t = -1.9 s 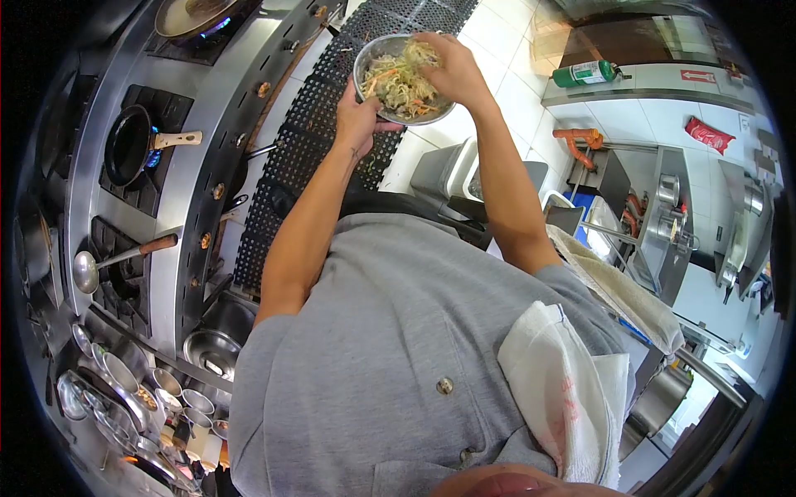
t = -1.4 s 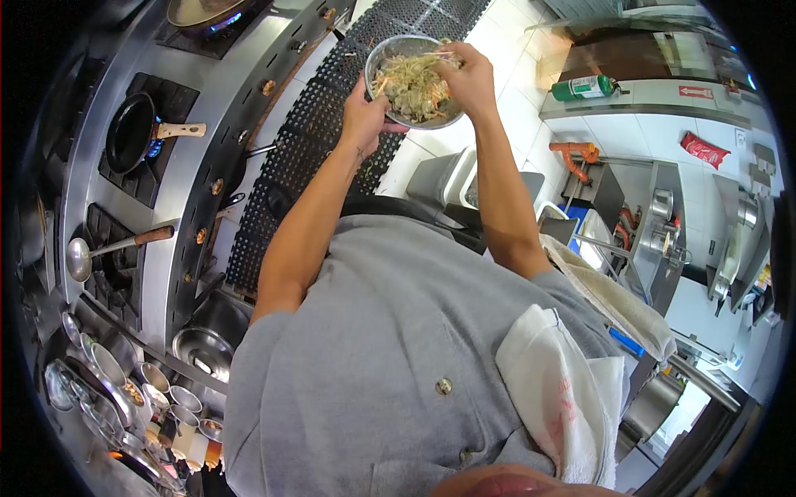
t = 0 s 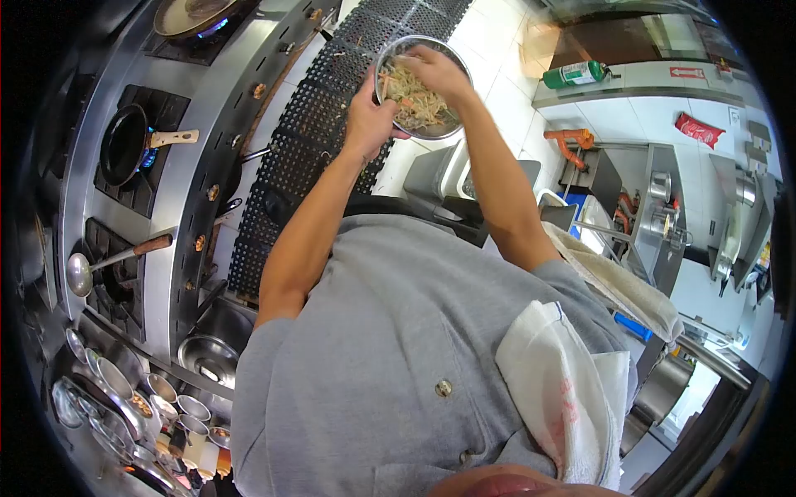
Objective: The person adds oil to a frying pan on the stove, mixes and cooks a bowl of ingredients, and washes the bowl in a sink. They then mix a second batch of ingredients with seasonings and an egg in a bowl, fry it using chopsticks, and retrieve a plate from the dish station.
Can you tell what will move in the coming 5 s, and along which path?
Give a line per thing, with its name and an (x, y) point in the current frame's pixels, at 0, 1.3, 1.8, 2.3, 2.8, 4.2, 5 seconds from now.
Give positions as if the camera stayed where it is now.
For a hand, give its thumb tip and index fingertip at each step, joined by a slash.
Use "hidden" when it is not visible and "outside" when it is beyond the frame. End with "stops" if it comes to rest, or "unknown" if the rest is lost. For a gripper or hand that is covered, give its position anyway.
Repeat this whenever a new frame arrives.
steel mixing bowl: (423, 87) (390, 99) (383, 96) (375, 86) (396, 88) stops
battered vegetable mixture: (417, 96) (391, 104) (387, 107) (371, 91) (388, 93) stops
left hand: (397, 102)/(381, 65) (367, 114)/(351, 82) (363, 114)/(349, 84) (355, 109)/(337, 81) (372, 106)/(360, 76) (371, 108)/(366, 81) (368, 112)/(357, 79)
right hand: (403, 68)/(399, 58) (410, 109)/(392, 86) (395, 126)/(379, 100) (381, 107)/(368, 77) (400, 91)/(397, 66) (409, 84)/(396, 61) (403, 116)/(376, 104)

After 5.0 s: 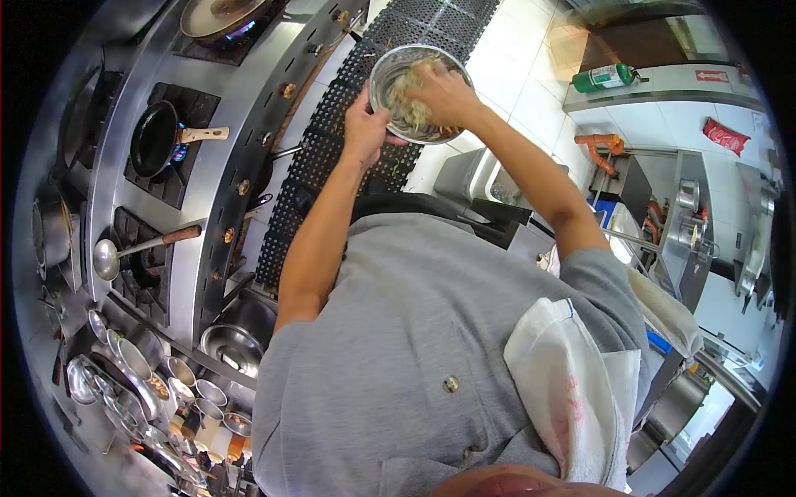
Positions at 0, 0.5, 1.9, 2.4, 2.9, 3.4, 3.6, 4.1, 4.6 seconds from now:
steel mixing bowl: (422, 94) (417, 92) (420, 93) (419, 96) (388, 87) (165, 119) (120, 145) (110, 130) (101, 134)
battered vegetable mixture: (413, 94) (411, 96) (411, 88) (414, 100) (384, 101) (173, 131) (135, 162) (146, 152) (137, 147)
left hand: (394, 113)/(383, 80) (393, 111)/(385, 82) (397, 108)/(386, 81) (393, 111)/(386, 84) (359, 109)/(347, 79) (161, 159)/(136, 146) (116, 181)/(101, 169) (110, 152)/(97, 135) (105, 153)/(94, 133)
right hand: (429, 117)/(402, 105) (432, 100)/(425, 76) (425, 89)/(416, 65) (412, 94)/(402, 73) (377, 98)/(357, 80) (152, 129)/(152, 111) (136, 171)/(128, 164) (136, 160)/(129, 149) (132, 140)/(131, 139)

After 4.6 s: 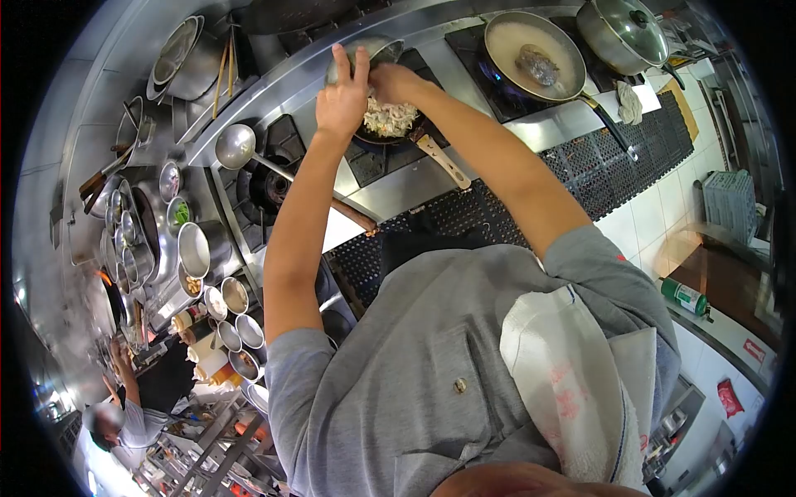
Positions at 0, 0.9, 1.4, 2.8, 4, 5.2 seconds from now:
steel mixing bowl: (368, 65) (355, 70) (314, 63) (268, 109) (535, 125) (726, 196)
battered vegetable mixture: (389, 117) (389, 117) (380, 108) (377, 106) (489, 101) hidden
left hand: (355, 87)/(361, 54) (324, 95)/(311, 62) (295, 94)/(272, 71) (255, 150)/(234, 132) (508, 148)/(493, 111) (719, 110)/(716, 108)
right hand: (381, 97)/(376, 91) (358, 63)/(356, 47) (397, 115)/(399, 112) (407, 91)/(405, 89) (608, 117)/(596, 113) (728, 207)/(727, 208)

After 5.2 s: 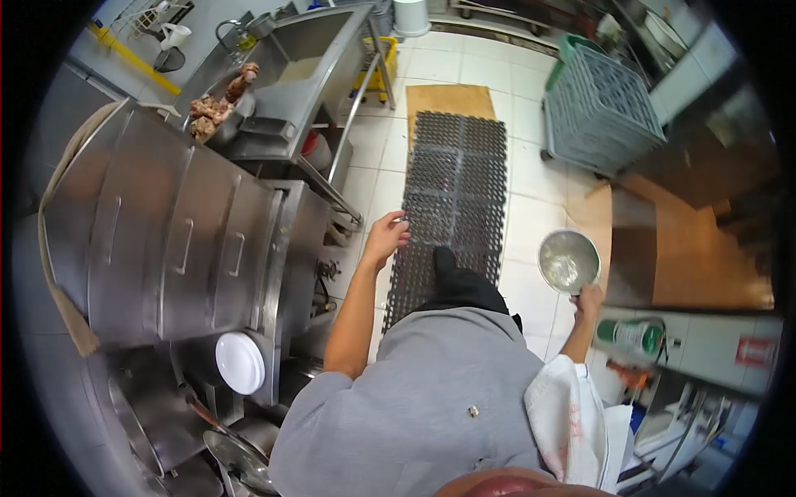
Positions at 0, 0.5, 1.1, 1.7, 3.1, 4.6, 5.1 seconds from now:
steel mixing bowl: (568, 262) (338, 38) (284, 54) (271, 58) (269, 40) (267, 61) (268, 64)
chrome faucet handle: hidden (244, 18) (238, 42) (239, 54) stops
left hand: (409, 219)/(408, 207) (316, 59)/(310, 64) (289, 58)/(286, 61) (278, 61)/(276, 64) (263, 54)/(263, 59) (262, 56)/(254, 64) (260, 63)/(261, 73)
right hand: (584, 282)/(583, 280) (356, 15)/(357, 17) (233, 43)/(232, 47) (247, 52)/(247, 54) (260, 27)/(255, 31) (273, 68)/(265, 68) (265, 64)/(262, 65)

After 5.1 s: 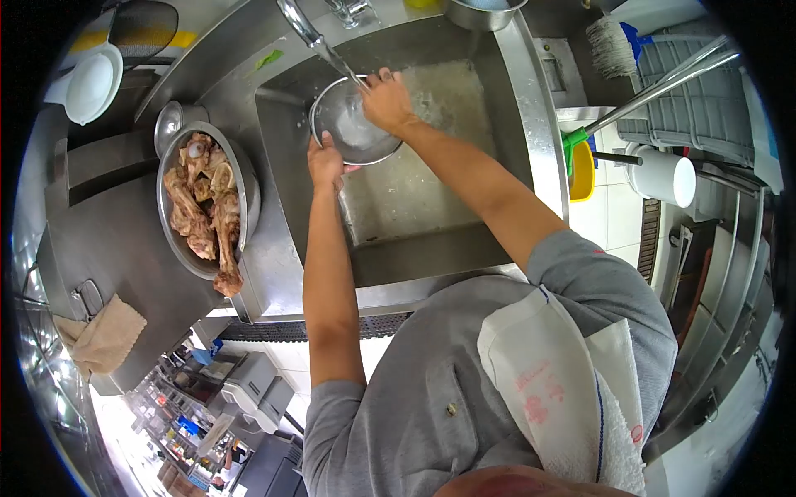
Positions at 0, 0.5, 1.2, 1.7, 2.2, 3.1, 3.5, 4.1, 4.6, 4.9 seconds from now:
steel mixing bowl: (358, 119) (408, 115) (361, 98) (307, 256) (317, 259) (299, 303) (290, 407) (306, 422) (310, 415) (242, 405)
left hand: (328, 129)/(327, 132) (384, 142)/(389, 138) (349, 110)/(358, 79) (298, 303)/(285, 269) (299, 299)/(288, 270) (297, 344)/(278, 332) (310, 422)/(291, 421) (316, 429)/(303, 431) (312, 420)/(318, 424) (248, 413)/(252, 417)
right hand: (364, 98)/(364, 91) (384, 114)/(381, 110) (337, 59)/(348, 55) (400, 161)/(398, 151) (400, 162)/(401, 158) (367, 11)/(370, 12) (417, 75)/(415, 57) (264, 342)/(255, 336) (221, 384)/(219, 384) (211, 387)/(209, 385)

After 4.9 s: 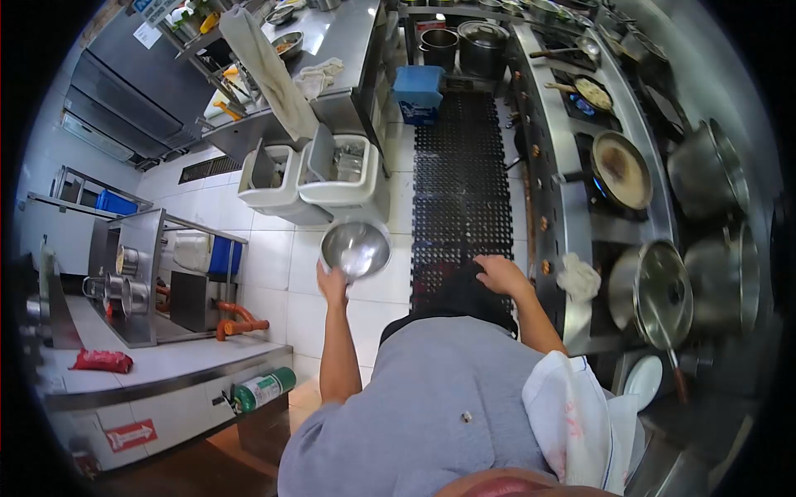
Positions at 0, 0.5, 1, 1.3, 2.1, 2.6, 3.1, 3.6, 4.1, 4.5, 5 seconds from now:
steel mixing bowl: (354, 250) (349, 77) (328, 48) (317, 53) (314, 48) (317, 47) (308, 46) (315, 47) (326, 44) (363, 6) outside
perforated steel colander: (287, 46) (287, 46) (283, 50) (284, 48) (302, 39) (305, 32) (319, 42) (294, 33) (283, 52) stops
sliced raw vegetables and seafood: (286, 47) (286, 47) (284, 50) (284, 46) (301, 31) (308, 25) (312, 38) (316, 50) (327, 43) (358, 4) outside
crumpled white cloth: (318, 77) (318, 77) (318, 77) (318, 77) (318, 77) (318, 77) (318, 77) (318, 77) (317, 75) (345, 37) (361, 13)
left hand: (337, 267)/(317, 257) (332, 91)/(322, 88) (321, 59)/(308, 64) (312, 62)/(303, 69) (309, 56)/(302, 60) (311, 54)/(306, 55) (314, 54)/(306, 55) (316, 56)/(310, 62) (321, 68)/(301, 73) (369, 29)/(345, 26) (380, 8)/(371, 3)
right hand: (479, 279)/(477, 262) (357, 38)/(358, 39) (298, 37)/(299, 36) (294, 31)/(293, 31) (314, 24)/(309, 22) (322, 13)/(325, 9) (329, 23)/(335, 18) (305, 14)/(305, 17) (342, 32)/(340, 34) (381, 3)/(379, 3) outside

